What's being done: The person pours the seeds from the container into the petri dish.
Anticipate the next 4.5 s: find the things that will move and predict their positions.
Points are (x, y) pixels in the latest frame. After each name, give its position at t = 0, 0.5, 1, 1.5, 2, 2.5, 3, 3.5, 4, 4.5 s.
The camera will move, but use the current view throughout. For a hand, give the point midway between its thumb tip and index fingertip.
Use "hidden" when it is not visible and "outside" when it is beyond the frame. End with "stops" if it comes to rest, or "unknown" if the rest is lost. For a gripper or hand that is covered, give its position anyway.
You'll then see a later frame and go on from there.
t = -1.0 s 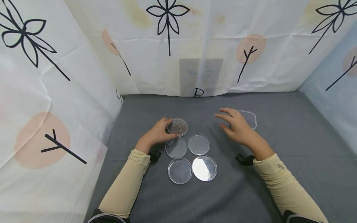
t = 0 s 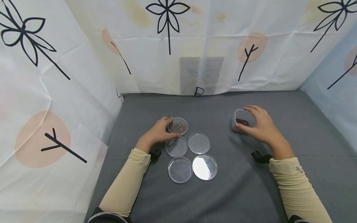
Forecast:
right hand: (240, 118) (244, 118) (246, 117) stops

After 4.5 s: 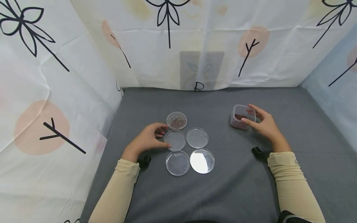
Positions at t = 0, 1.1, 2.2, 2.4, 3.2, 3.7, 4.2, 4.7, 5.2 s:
clear square plastic seed container: (243, 117) (243, 117) (241, 117) (239, 115) (211, 116) (194, 122) (185, 126) stops
right hand: (247, 112) (247, 112) (245, 115) (242, 114) (213, 117) (194, 123) (184, 126) (182, 126) (181, 126)

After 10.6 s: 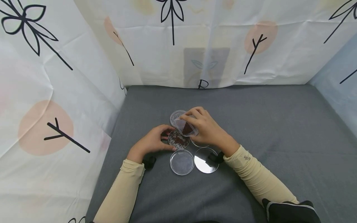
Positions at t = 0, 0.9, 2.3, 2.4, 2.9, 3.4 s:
clear square plastic seed container: (187, 126) (189, 124) (198, 116) (198, 116) (202, 115) (203, 115)
right hand: (185, 127) (188, 124) (197, 116) (198, 116) (202, 113) (205, 113)

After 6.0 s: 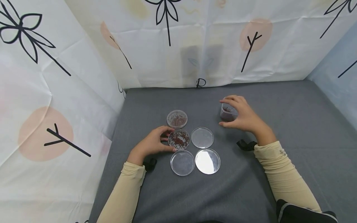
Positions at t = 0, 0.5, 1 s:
right hand: (220, 113) (213, 122) (210, 126)

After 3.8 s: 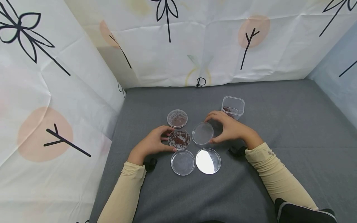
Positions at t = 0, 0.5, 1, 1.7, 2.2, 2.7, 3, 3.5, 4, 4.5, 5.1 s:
clear round petri dish lid: (203, 133) (206, 128) (208, 125) (210, 125) (210, 124) (210, 124) (208, 124) (208, 123) (203, 129) (192, 135) (186, 136)
right hand: (207, 132) (209, 128) (211, 125) (211, 124) (212, 122) (208, 124) (207, 125) (206, 123) (199, 131) (189, 139) (185, 140)

